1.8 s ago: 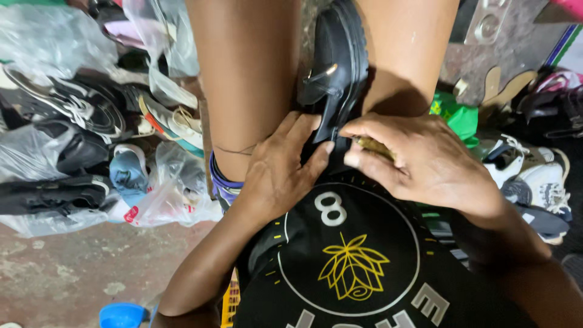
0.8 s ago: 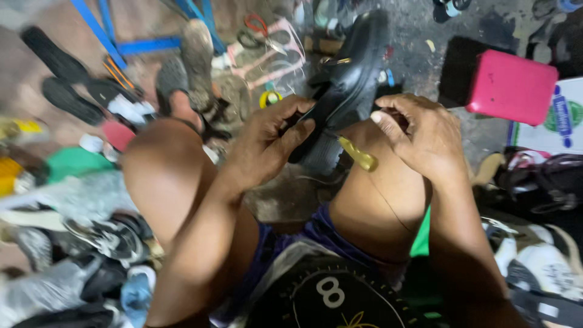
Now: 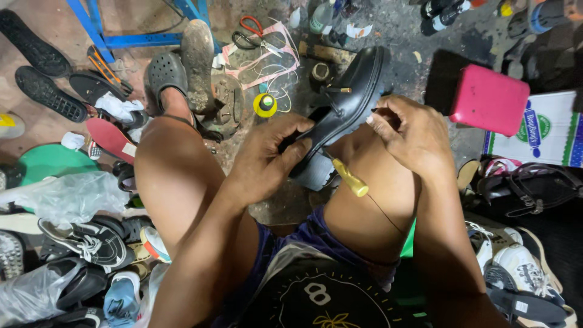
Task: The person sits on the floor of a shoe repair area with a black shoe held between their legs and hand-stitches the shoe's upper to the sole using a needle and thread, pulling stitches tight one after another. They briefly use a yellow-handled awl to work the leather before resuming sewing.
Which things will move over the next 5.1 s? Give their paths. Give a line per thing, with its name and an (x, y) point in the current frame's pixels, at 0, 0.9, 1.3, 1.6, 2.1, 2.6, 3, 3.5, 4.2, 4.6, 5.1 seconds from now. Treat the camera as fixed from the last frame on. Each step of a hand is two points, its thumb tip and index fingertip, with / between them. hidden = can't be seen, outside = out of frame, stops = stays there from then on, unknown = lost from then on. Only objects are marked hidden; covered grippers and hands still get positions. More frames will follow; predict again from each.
black leather loafer: (341, 111) (297, 124) (302, 106) (314, 104) (296, 113) (299, 126) (281, 141) (304, 128) (288, 137) (282, 149) (279, 148)
yellow-handled awl: (347, 175) (308, 194) (316, 178) (325, 175) (323, 149) (328, 144) (330, 130) (351, 115) (332, 131) (324, 135) (321, 132)
left hand: (307, 144)/(311, 126) (266, 160)/(269, 140) (270, 150)/(274, 128) (279, 146)/(282, 125) (274, 136)/(280, 129) (281, 136)/(283, 125) (274, 126)/(268, 136) (215, 109)/(213, 98) (225, 113)/(226, 106) (264, 129)/(260, 134) (263, 131)/(260, 142)
right hand: (372, 120)/(381, 105) (370, 119)/(380, 107) (354, 114)/(367, 99) (354, 113)/(371, 96) (357, 139)/(376, 124) (291, 199)/(309, 150) (295, 197)/(298, 158) (336, 172)/(319, 139) (304, 172)/(297, 147) (295, 173)/(290, 153) (295, 176)/(290, 156)

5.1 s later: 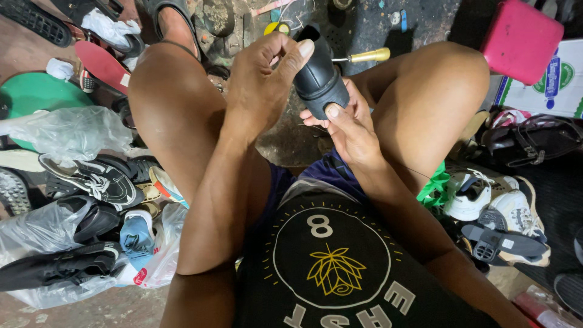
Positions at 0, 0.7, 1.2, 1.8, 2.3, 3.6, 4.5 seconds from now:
black leather loafer: (319, 73) (322, 70) (349, 95) (368, 112) (353, 130) (321, 147) (313, 145)
yellow-handled awl: (365, 56) (373, 52) (415, 90) (406, 148) (378, 159) (350, 182) (376, 162)
black stitching thread: (415, 171) (415, 171) (415, 171) (415, 171) (415, 171) (336, 180) (351, 168)
left hand: (308, 48)/(299, 64) (313, 53)/(302, 62) (322, 160)/(313, 129) (324, 195)/(333, 185) (321, 182)/(331, 159) (310, 187)/(306, 176) (309, 183)/(306, 174)
right hand: (332, 106)/(324, 86) (335, 111)/(328, 84) (334, 158)/(363, 105) (443, 144)/(422, 122) (371, 163)/(366, 155) (348, 188)/(347, 179) (360, 171)/(380, 161)

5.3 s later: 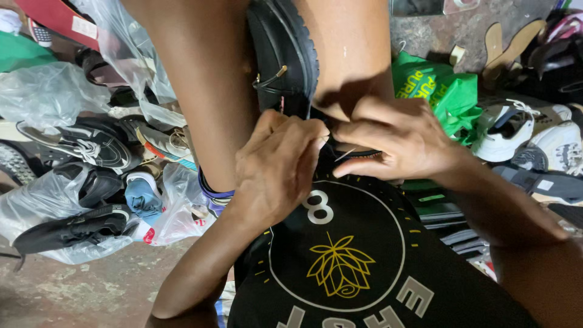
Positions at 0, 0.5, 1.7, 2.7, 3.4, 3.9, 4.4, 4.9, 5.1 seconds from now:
black leather loafer: (285, 77) (285, 77) (285, 77) (285, 77) (297, 76) (296, 79) (293, 84) (302, 68) (297, 58)
yellow-handled awl: (360, 154) (425, 126) hidden (350, 141) (342, 129) (371, 140) (373, 124) (315, 133) (315, 130)
black stitching thread: (330, 141) (350, 130) hidden (368, 79) (241, 141) (209, 142) (202, 144) (206, 140) (199, 138)
left hand: (315, 141)/(321, 124) (275, 132)/(279, 104) (326, 162)/(321, 93) (302, 153)/(293, 117) (182, 135)/(175, 175) (288, 136)/(278, 136) (274, 151)/(274, 138) (294, 148)/(287, 141) (290, 147)/(281, 147)
right hand: (336, 155)/(354, 120) (385, 135)/(393, 118) (335, 153)/(338, 141) (349, 132)/(335, 103) (298, 154)/(318, 94) (343, 168)/(346, 91) (347, 130)/(359, 126) (282, 128)/(299, 124) (286, 124)/(303, 123)

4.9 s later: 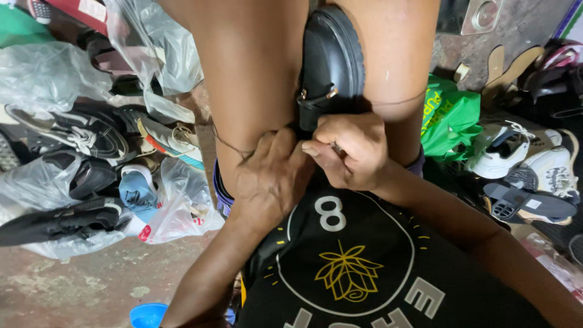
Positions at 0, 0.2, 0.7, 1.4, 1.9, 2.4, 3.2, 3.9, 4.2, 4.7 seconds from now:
black leather loafer: (331, 87) (327, 76) (328, 92) (327, 114) (321, 108) (331, 103) (327, 106) (338, 111) (334, 109) (326, 110)
yellow-handled awl: (337, 149) (337, 145) (361, 144) (398, 143) (360, 155) hidden hidden (379, 143) (380, 141) (360, 145)
left hand: (311, 158)/(305, 152) (307, 157)/(299, 157) (330, 154)/(313, 136) (315, 157)/(317, 143) (315, 157)/(314, 138) (326, 154)/(321, 134) (318, 161)/(313, 142) (312, 166)/(308, 153) (304, 175)/(296, 171) (305, 150)/(303, 140)
right hand: (306, 141)/(323, 138) (309, 137)/(325, 137) (377, 121)/(377, 129) (400, 144)/(389, 127) (364, 156)/(344, 137) (366, 165)/(349, 138) (336, 146)/(338, 139) (371, 143)/(365, 134) (366, 145)/(362, 134) (353, 148)/(352, 140)

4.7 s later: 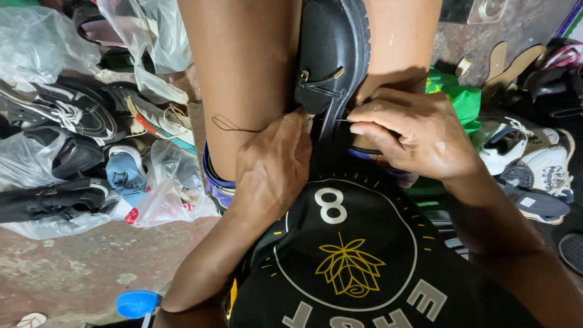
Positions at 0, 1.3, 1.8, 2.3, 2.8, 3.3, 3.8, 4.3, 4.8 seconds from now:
black leather loafer: (330, 82) (331, 79) (330, 71) (334, 74) (332, 70) (332, 65) (335, 73) (338, 77) (333, 73)
yellow-handled awl: (364, 123) (432, 105) (409, 139) (372, 147) (382, 144) (393, 141) (406, 138) (373, 136) (372, 134)
black stitching thread: (235, 127) (373, 104) (377, 129) (347, 134) (365, 117) (386, 97) (410, 74) (406, 79) (400, 77)
left hand: (305, 127)/(304, 115) (314, 134)/(309, 124) (350, 138)/(363, 109) (319, 143)/(326, 103) (354, 155)/(379, 87) (361, 162)/(360, 85) (309, 145)/(320, 122) (313, 131)/(294, 143) (307, 132)/(305, 124)
right hand: (357, 125)/(356, 116) (412, 123)/(459, 129) (382, 139)/(412, 135) (350, 151)/(362, 107) (368, 156)/(369, 142) unknown

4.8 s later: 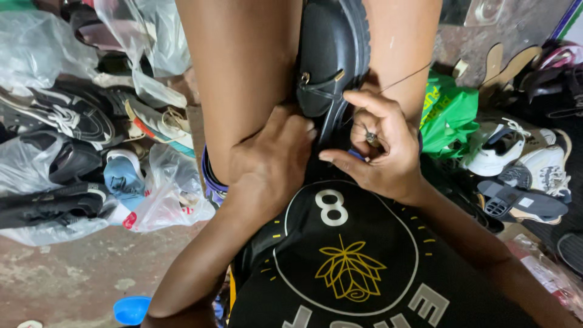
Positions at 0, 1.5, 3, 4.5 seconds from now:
yellow-handled awl: (371, 138) (384, 133) (392, 142) (382, 110)
black stitching thread: (399, 81) (387, 86) (233, 126) (224, 131)
left hand: (306, 136)/(305, 128) (299, 138)/(306, 122) (314, 134)/(302, 137) (314, 145)/(297, 157)
right hand: (322, 153)/(353, 93) (353, 137)/(374, 98) (362, 166)/(377, 95) (350, 102)/(363, 116)

